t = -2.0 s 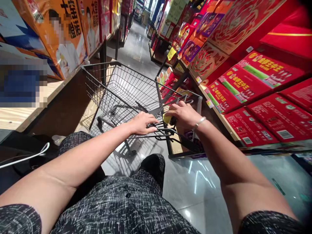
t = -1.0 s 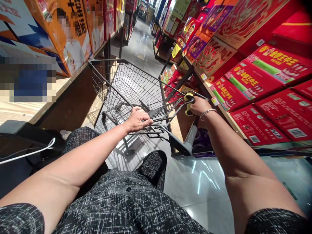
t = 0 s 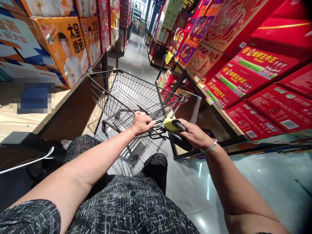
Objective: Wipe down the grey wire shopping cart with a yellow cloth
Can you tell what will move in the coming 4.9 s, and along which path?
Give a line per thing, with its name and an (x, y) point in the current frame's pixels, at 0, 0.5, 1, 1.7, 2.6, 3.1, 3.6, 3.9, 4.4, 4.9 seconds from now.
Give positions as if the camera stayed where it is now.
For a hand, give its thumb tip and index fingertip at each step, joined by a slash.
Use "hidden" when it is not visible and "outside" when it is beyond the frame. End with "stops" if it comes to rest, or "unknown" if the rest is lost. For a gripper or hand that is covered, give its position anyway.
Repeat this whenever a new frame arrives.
grey wire shopping cart: (136, 106) (137, 108) (138, 110) (141, 110) (140, 111) (137, 109) (137, 108) (140, 109) stops
yellow cloth: (173, 125) (150, 123) (181, 117) (108, 124) (166, 122) (186, 132) (164, 112) (164, 113) (150, 115) (143, 116)
left hand: (155, 122)/(147, 126) (142, 113)/(136, 118) (129, 110)/(133, 114) (118, 107)/(127, 106) (149, 111)/(147, 102) (138, 116)/(137, 113) (122, 102)/(119, 101) (119, 96)/(121, 86) (143, 119)/(132, 122) (126, 120)/(123, 115)
right hand: (177, 132)/(170, 125) (154, 129)/(146, 116) (186, 124)/(180, 114) (119, 134)/(99, 114) (172, 134)/(166, 116) (186, 134)/(183, 120) (163, 117)/(162, 106) (161, 117)/(162, 105) (154, 120)/(149, 108) (148, 119)/(140, 111)

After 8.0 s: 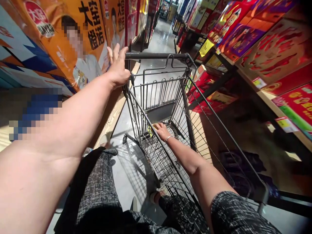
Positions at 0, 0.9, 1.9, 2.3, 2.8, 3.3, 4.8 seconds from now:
yellow cloth: (154, 129) (163, 121) (191, 86) (173, 126) (161, 134) (147, 143) (153, 150)
left hand: (136, 71)/(127, 49) (131, 73)/(131, 53) (156, 105)/(158, 97) (155, 109)/(157, 104) (148, 103)/(157, 95) (164, 130)/(154, 131) (152, 124)/(157, 121)
right hand: (155, 131)/(150, 129) (168, 124)/(164, 118) (193, 89)/(190, 84) (175, 128)/(174, 124) unknown

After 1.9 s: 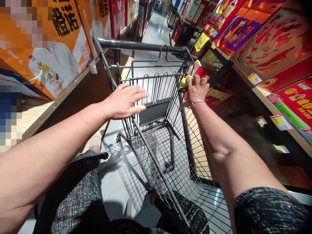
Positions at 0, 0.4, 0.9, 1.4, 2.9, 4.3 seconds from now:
grey wire shopping cart: (168, 133) (164, 131) (167, 134) (165, 140) (160, 143) (157, 147)
yellow cloth: (185, 83) (167, 126) (154, 135) (140, 145) (146, 153) (183, 145)
left hand: (144, 106)/(147, 97) (142, 110)/(146, 104) (135, 103)/(146, 93) (153, 136)/(142, 136) (137, 130)/(145, 125) (137, 123)/(145, 118)
right hand: (187, 86)/(184, 81) (169, 127)/(168, 123) unknown

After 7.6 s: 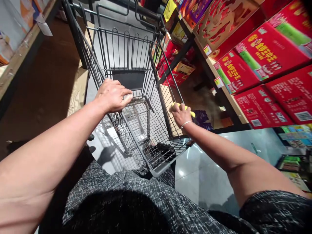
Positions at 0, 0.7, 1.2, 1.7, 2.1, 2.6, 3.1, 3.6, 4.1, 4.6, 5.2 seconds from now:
grey wire shopping cart: (139, 101) (133, 103) (136, 106) (138, 106) (138, 104) (138, 102) (142, 103) (146, 98) (154, 95) (153, 98) (157, 105)
yellow cloth: (185, 110) (158, 136) (136, 155) (172, 142) (154, 161) (144, 137) (138, 121) (141, 121) (171, 115) (182, 109) (188, 105)
left hand: (134, 97)/(132, 96) (129, 91)/(131, 93) (129, 92)/(126, 93) (131, 92)/(128, 95) (134, 93)/(125, 98) (133, 94)/(128, 100) (137, 98)/(129, 105) (142, 99)/(131, 106) (154, 112)/(157, 104) (99, 59)/(90, 28) (94, 81)/(92, 76)

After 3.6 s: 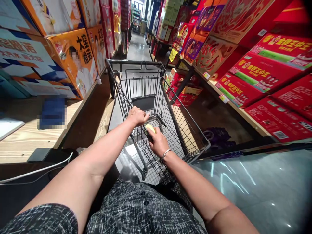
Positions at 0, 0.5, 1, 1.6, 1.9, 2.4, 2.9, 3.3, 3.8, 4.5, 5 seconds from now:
grey wire shopping cart: (154, 114) (159, 111) (159, 113) (160, 116) (160, 123) (162, 123) (164, 120) (164, 120) (164, 122) (160, 121) (162, 119)
yellow cloth: (150, 130) (176, 127) (188, 123) (193, 119) (169, 107) (121, 112) (118, 112) (110, 107) (118, 120) (125, 120) (117, 118)
left hand: (150, 114)/(143, 120) (160, 123)/(162, 117) (125, 92)/(123, 79) (122, 103)/(122, 101) (123, 110)/(125, 108) (112, 114)/(116, 118) (110, 116)/(117, 113) (112, 116)/(117, 103) (115, 121)/(116, 114) (109, 113)/(116, 97) (67, 90)/(109, 91)
right hand: (151, 140)/(146, 128) (178, 134)/(172, 127) (193, 128)/(185, 125) (196, 125)/(190, 121) (171, 113)/(169, 98) (125, 119)/(123, 98) (127, 115)/(119, 94) (121, 122)/(108, 107) (117, 132)/(101, 94) (113, 128)/(122, 99) (125, 122)/(112, 115)

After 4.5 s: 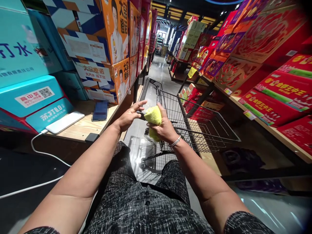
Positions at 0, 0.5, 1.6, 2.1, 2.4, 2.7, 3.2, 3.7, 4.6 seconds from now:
grey wire shopping cart: (181, 124) (182, 122) (188, 125) (185, 123) (188, 123) (188, 123) (183, 122) (183, 121) (181, 119)
yellow cloth: (154, 120) (146, 118) (160, 127) (169, 133) (156, 118) (144, 105) (169, 124) (186, 121) (204, 127)
left hand: (143, 112)/(148, 102) (125, 95)/(144, 98) (139, 95)/(148, 105) (149, 126)/(156, 112) (154, 114)/(154, 99) (149, 98)/(149, 97) (153, 122)/(160, 108) (157, 123)/(160, 119) (159, 123)/(161, 119)
right hand: (145, 124)/(153, 104) (150, 123)/(143, 115) (157, 132)/(153, 130) (162, 139)/(159, 138) (154, 126)/(148, 122) (135, 115)/(129, 113) (167, 130)/(162, 127) (189, 127)/(184, 118) (202, 135)/(206, 124)

